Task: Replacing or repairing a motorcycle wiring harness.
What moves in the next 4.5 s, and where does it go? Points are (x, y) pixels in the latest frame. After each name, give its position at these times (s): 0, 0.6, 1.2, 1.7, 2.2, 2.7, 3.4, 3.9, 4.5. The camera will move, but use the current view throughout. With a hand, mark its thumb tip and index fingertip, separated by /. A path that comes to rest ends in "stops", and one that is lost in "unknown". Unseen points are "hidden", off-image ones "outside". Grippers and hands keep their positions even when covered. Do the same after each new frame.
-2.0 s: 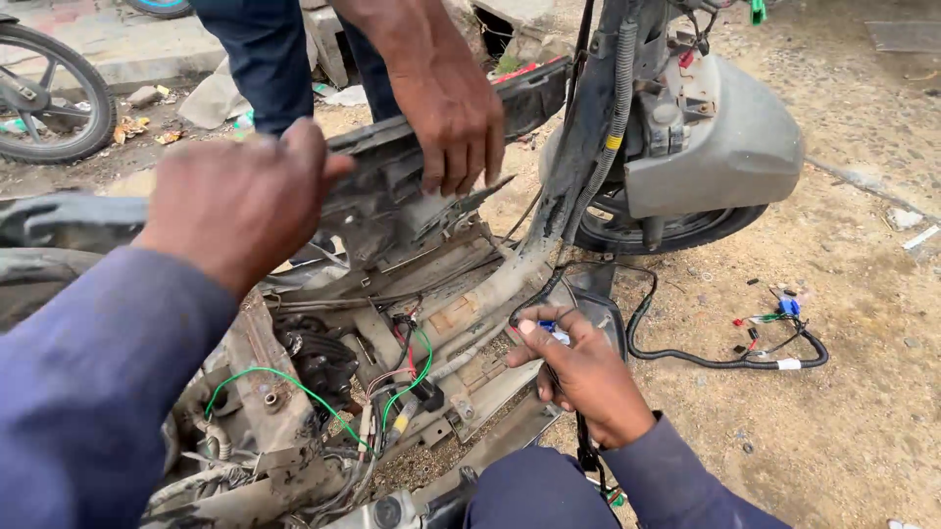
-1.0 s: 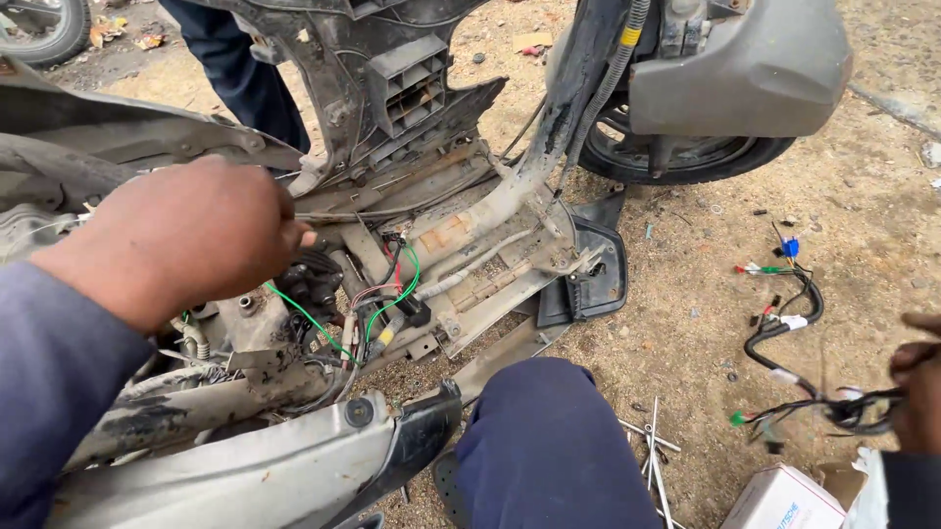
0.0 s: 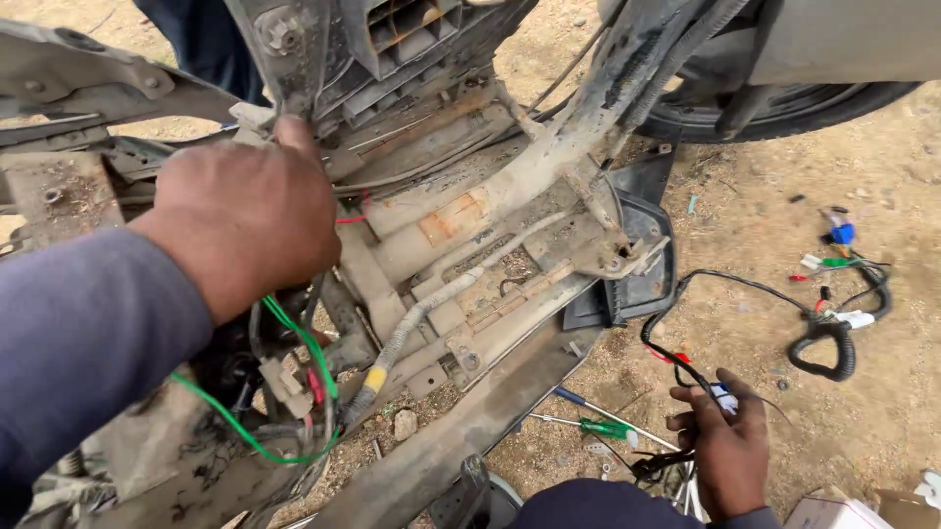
new black wiring harness: (765, 301) (498, 280) stops
old wiring harness with red connector and green wires: (301, 338) (291, 309) (288, 350) (307, 318) (336, 339) (340, 304) (346, 324) (317, 345) (283, 319)
black starter relay with red lead: hidden hidden (316, 224) (241, 232) (281, 269) (328, 250) (324, 248) (337, 259) hidden
left hand: (323, 212)/(304, 164) (379, 238)/(361, 196) (361, 261)/(349, 212) (350, 268)/(324, 219) (360, 265)/(356, 234) (367, 294)/(343, 247) (337, 288)/(344, 273) (371, 271)/(370, 274) (336, 314)/(337, 299)
right hand: (702, 395)/(721, 375) (554, 373)/(575, 359) (397, 372)/(371, 348) (437, 336)/(419, 313) (447, 330)/(439, 317) (430, 305)/(410, 293) (446, 327)/(421, 313) (395, 410)/(374, 393) (416, 343)/(427, 293)

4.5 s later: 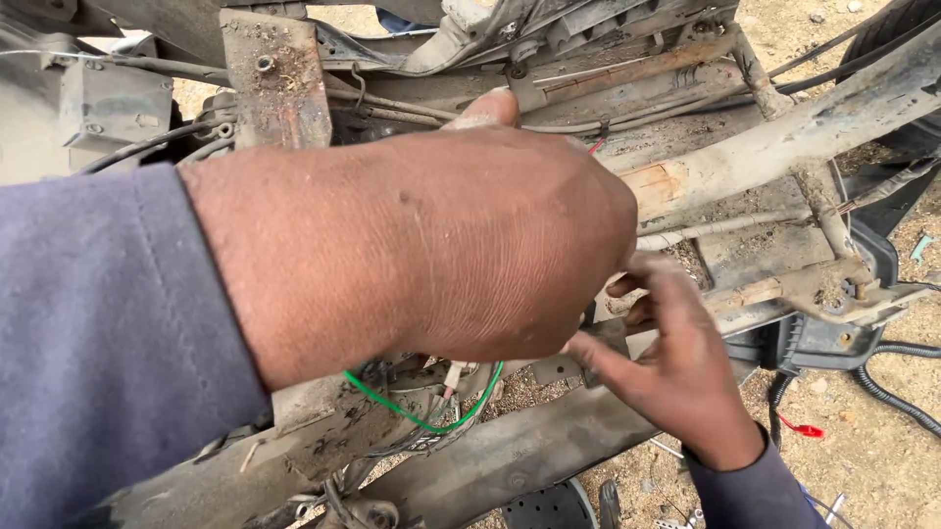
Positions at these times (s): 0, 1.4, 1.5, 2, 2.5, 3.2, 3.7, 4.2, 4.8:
old wiring harness with red connector and green wires: (493, 360) (543, 376) (547, 377) (568, 375) (608, 356) (587, 394) (590, 389) (591, 395) (576, 393)
black starter relay with red lead: hidden (771, 523) (768, 516) (704, 459) (686, 458) (656, 457) stops
left hand: (528, 327)/(523, 298) (467, 410)/(528, 356) (479, 411)/(569, 368) (531, 383)/(558, 370) (578, 372)/(588, 354) (536, 392)/(566, 386) (563, 398)/(550, 392) (551, 406)/(554, 401) (554, 412)/(570, 393)
right hand: (569, 348)/(601, 286) outside/(771, 494) outside/(780, 505) (715, 498)/(703, 440) (668, 402)/(657, 305) (653, 421)/(630, 396) (632, 406)/(623, 382) (618, 407)/(600, 404) (611, 416)/(602, 424)

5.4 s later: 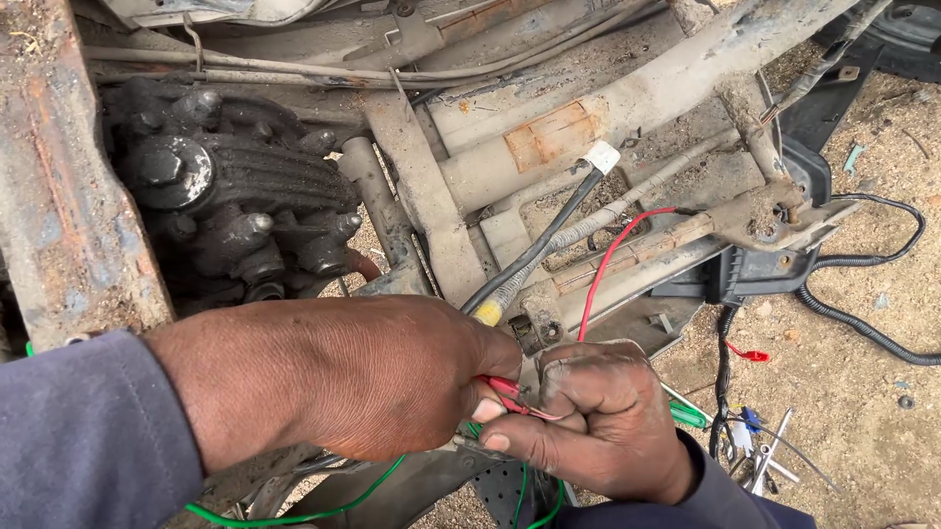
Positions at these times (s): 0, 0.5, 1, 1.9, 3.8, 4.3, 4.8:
old wiring harness with red connector and green wires: (503, 392) (504, 339) (504, 311) (513, 337) hidden (409, 297) (429, 293)
green-handled screwdriver: (682, 410) (682, 410) (682, 410) (682, 410) (682, 410) (680, 400) (865, 415)
left hand: (483, 426)/(504, 405) (503, 365)/(483, 363) (515, 339)/(483, 334) (506, 358)/(495, 347) unknown
right hand: (494, 444)/(583, 435) (544, 398)/(562, 379) (713, 340)/(732, 272) (534, 376)/(538, 318) (704, 483)/(699, 477) (642, 397)/(642, 377) (717, 410)/(681, 390)

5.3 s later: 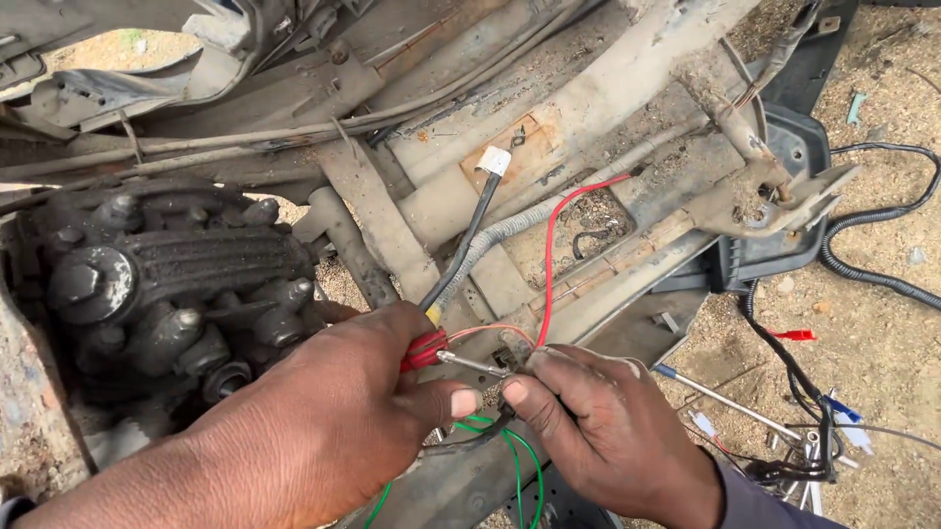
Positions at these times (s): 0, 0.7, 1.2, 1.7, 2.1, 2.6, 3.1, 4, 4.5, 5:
old wiring harness with red connector and green wires: (425, 350) (386, 352) (393, 360) (407, 351) (421, 364) (438, 403) (444, 348) (474, 368) (492, 369) (481, 356)
green-handled screwdriver: (500, 373) (503, 393) (543, 375) (548, 426) (653, 467) (603, 443) (578, 436) (602, 439) (617, 440) (594, 410)
left hand: (477, 406)/(431, 377) (455, 353)/(398, 388) (446, 389)/(393, 366) (413, 336)/(403, 394) (432, 318)/(419, 351) (470, 350)/(439, 386) (468, 372)/(454, 377) (540, 414)/(480, 392) (545, 408)/(487, 399) (536, 386)/(460, 384)
right hand: (513, 389)/(533, 392) (486, 374)/(488, 391) (526, 337)/(513, 380) (531, 397)/(542, 404) (519, 407)/(517, 382) (492, 377)/(484, 344) (543, 405)/(538, 441) (555, 413)/(527, 425) (553, 414)/(517, 422) (548, 401)/(528, 414)

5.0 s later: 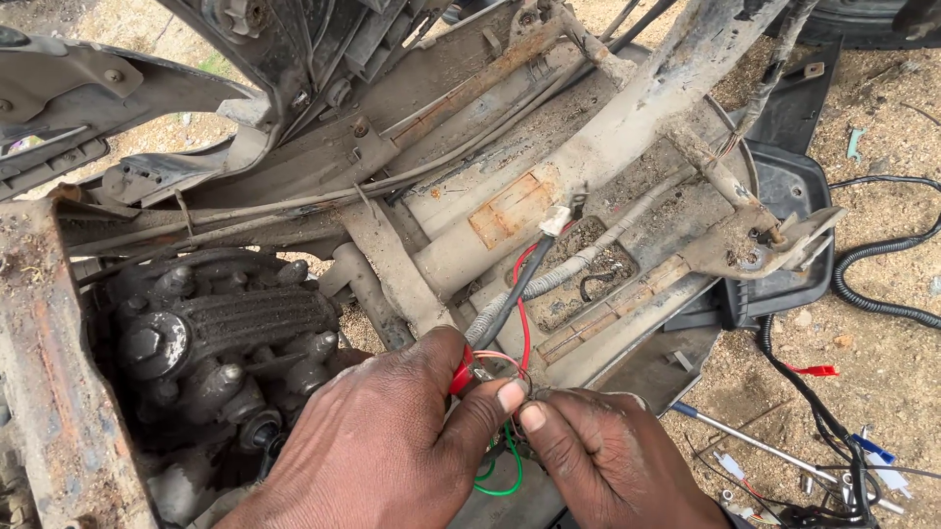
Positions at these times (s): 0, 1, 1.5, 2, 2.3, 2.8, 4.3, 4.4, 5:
old wiring harness with red connector and green wires: (462, 372) (457, 395) (460, 393) (452, 394) (442, 394) (430, 437) (438, 392) (456, 384) (489, 396)
green-handled screwdriver: (522, 394) (501, 407) (486, 393) (468, 385) (459, 378) (446, 409) (584, 354) (591, 353) (589, 366)
left hand: (508, 393)/(448, 400) (508, 431)/(479, 436) (495, 408)/(469, 432) (495, 391)/(446, 444) (489, 388)/(432, 454) (474, 423)/(426, 495) (466, 418)/(461, 401) (479, 416)/(481, 395) (499, 418)/(507, 414)
right hand: (528, 410)/(518, 427) (518, 418)/(496, 390) (508, 411)/(494, 373) (504, 407)/(510, 386) (499, 401)/(504, 382) (484, 425)/(483, 404) (584, 351)/(549, 367) (582, 360)/(546, 361) (549, 381)/(548, 387)

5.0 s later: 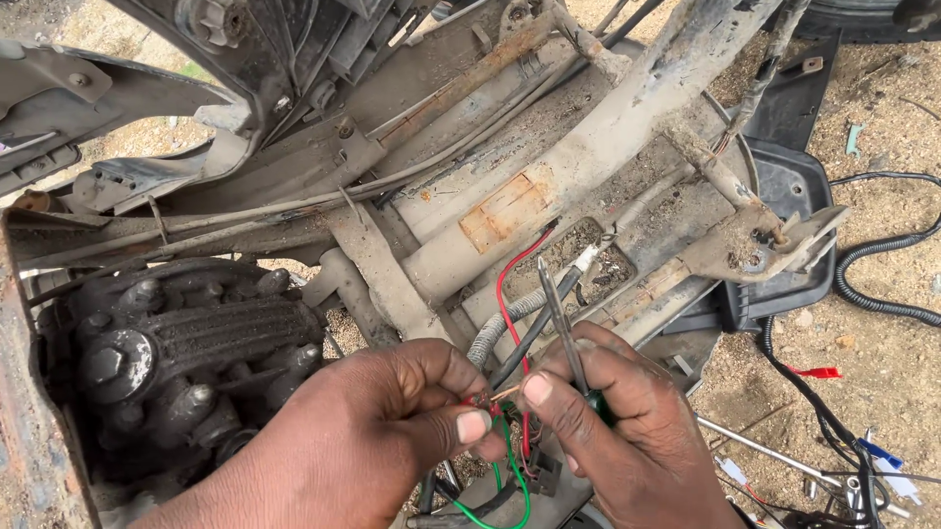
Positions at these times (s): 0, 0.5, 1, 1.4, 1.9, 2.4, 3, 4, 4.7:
old wiring harness with red connector and green wires: (473, 404) (472, 434) (458, 440) (444, 396) (444, 396) (444, 396) (444, 396) (457, 418) (429, 393)
green-handled screwdriver: (579, 375) (581, 373) (672, 355) (683, 360) (631, 397) (516, 360) (572, 409) (840, 362) (876, 348)
left hand: (483, 427)/(493, 424) (474, 412)/(491, 445) (455, 454)/(457, 450) (530, 455)/(457, 355) (574, 517)/(505, 478) (457, 406)/(469, 339) (502, 485)/(531, 379) (446, 456)/(439, 418) (445, 363)/(438, 413)
right hand: (537, 390)/(537, 397) (556, 383)/(537, 397) (698, 324)/(629, 353) (742, 342)/(687, 336) (784, 291)/(719, 329) (669, 411)/(646, 339) (646, 438)/(622, 390) (816, 361)/(801, 336) outside/(889, 307)

